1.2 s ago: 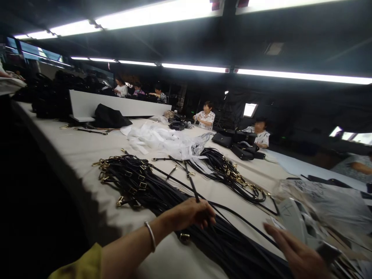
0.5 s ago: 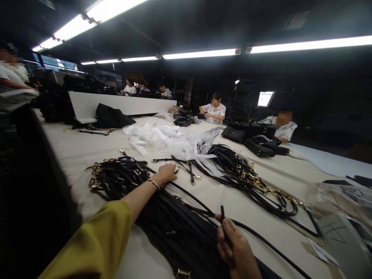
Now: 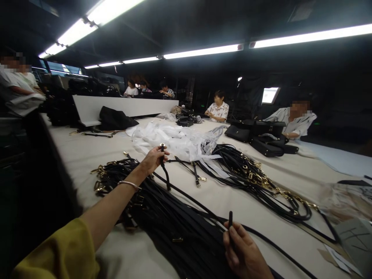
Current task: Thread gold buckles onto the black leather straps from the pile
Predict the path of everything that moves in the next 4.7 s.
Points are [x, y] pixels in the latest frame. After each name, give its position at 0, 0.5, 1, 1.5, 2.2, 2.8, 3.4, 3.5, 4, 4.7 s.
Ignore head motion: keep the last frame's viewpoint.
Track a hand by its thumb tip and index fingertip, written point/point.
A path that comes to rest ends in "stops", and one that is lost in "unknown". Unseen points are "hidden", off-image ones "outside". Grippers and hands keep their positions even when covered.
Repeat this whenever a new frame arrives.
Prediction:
long black leather strap: [232, 242] outside hidden hidden hidden hidden hidden hidden hidden hidden
short strap with gold buckle: [165, 168] [119, 195] outside hidden hidden hidden hidden hidden hidden hidden
left hand: [168, 151]/[168, 148] [149, 161]/[154, 138] [87, 248]/[80, 239] unknown
right hand: [228, 225]/[224, 225] outside unknown

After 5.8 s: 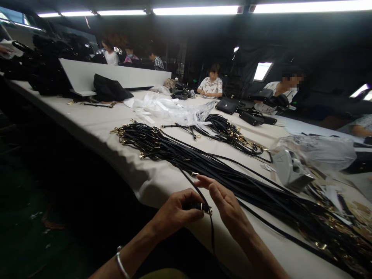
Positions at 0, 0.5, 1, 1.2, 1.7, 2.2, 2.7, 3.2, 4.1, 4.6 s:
long black leather strap: [213, 240] [207, 245] [194, 239] [198, 240] [203, 218] [206, 218] [190, 229] [194, 229] [190, 227] [194, 237]
short strap with gold buckle: [199, 207] [184, 203] [182, 203] [182, 204] [182, 214] [184, 215] [183, 206] [179, 211] [176, 208] [174, 204]
left hand: [202, 215]/[207, 208] [193, 210]/[192, 203] [193, 211]/[193, 201] [188, 211]/[186, 201] [196, 222]/[191, 214] [192, 225]/[194, 214] [189, 204]/[183, 209] [180, 203]/[186, 211] [171, 212]/[165, 213] [173, 208]/[174, 204]
right hand: [208, 186]/[197, 180] [205, 201]/[216, 214] [194, 200]/[201, 214] [196, 202]/[199, 213] [195, 212]/[199, 222] [196, 216]/[203, 224] [193, 211]/[188, 208] [194, 214]/[193, 209] [183, 206]/[186, 217] [175, 198]/[176, 215]

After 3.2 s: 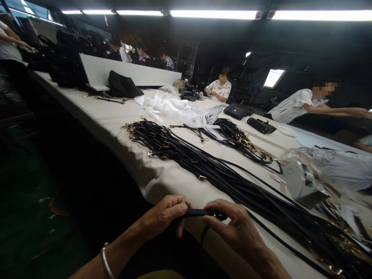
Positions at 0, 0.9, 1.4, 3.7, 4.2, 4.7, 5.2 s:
long black leather strap: [204, 232] [199, 230] [205, 241] hidden [216, 169] hidden hidden
short strap with gold buckle: [189, 212] [185, 209] [183, 204] hidden [137, 121] hidden hidden
short strap with gold clasp: [178, 126] [178, 126] [178, 126] [178, 126] [178, 126] [188, 126] [200, 141]
left hand: [190, 205]/[195, 214] [180, 212]/[174, 212] [183, 209]/[183, 204] [191, 219]/[191, 214] [140, 123]/[139, 124] [187, 128]/[186, 127] [186, 134]/[191, 136]
right hand: [204, 217]/[203, 212] [192, 208]/[194, 219] [186, 199]/[185, 216] unknown

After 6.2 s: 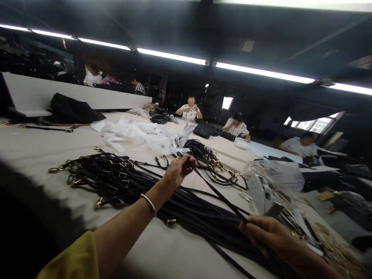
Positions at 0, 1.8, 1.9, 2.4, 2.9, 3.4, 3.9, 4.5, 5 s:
long black leather strap: [224, 199] [199, 240] [199, 241] [221, 251] [204, 229] [188, 207] [191, 203] [192, 198] [205, 228]
short strap with gold buckle: [167, 161] [167, 161] [167, 161] [167, 161] [167, 161] [167, 161] [168, 172] [168, 169] [156, 171]
left hand: [188, 154]/[189, 157] [86, 185]/[89, 178] [85, 186]/[89, 179] [81, 186]/[83, 188] [158, 205]/[153, 189] [161, 176]/[164, 175] [174, 175]/[173, 174] [175, 176]/[173, 171] [183, 169]/[183, 155]

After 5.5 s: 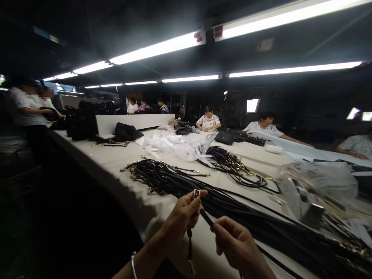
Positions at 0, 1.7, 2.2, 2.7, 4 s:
long black leather strap: [214, 226] [214, 225] [231, 233] [233, 235] [237, 242]
short strap with gold buckle: [191, 229] [205, 233] [209, 277] [212, 255] [212, 253]
left hand: [202, 196]/[206, 191] [211, 230]/[215, 230] [219, 259]/[224, 256] [217, 258]/[221, 267] [215, 250]/[219, 247]

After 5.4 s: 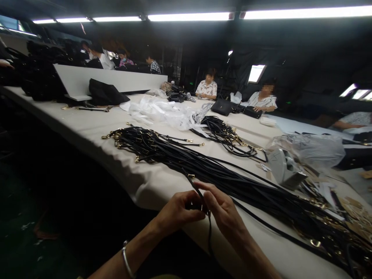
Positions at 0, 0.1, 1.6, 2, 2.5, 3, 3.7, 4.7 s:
long black leather strap: [209, 229] [210, 236] [196, 214] [204, 214] [196, 228] [210, 215] [206, 234] [189, 220]
short strap with gold buckle: [198, 207] [195, 206] [188, 209] [186, 206] [187, 206] [159, 218] [176, 205] [178, 218]
left hand: [205, 216]/[208, 208] [206, 215]/[206, 209] [199, 217]/[198, 208] [192, 212]/[196, 207] [195, 201]/[186, 212] [169, 207]/[165, 219] [181, 214]/[182, 209] [187, 226]/[189, 219]
right hand: [203, 192]/[194, 187] [197, 189]/[185, 190] [200, 200]/[198, 210] [194, 211]/[196, 214] [190, 212]/[189, 212] [201, 218]/[203, 215] [183, 200]/[190, 217] [185, 215]/[193, 231]

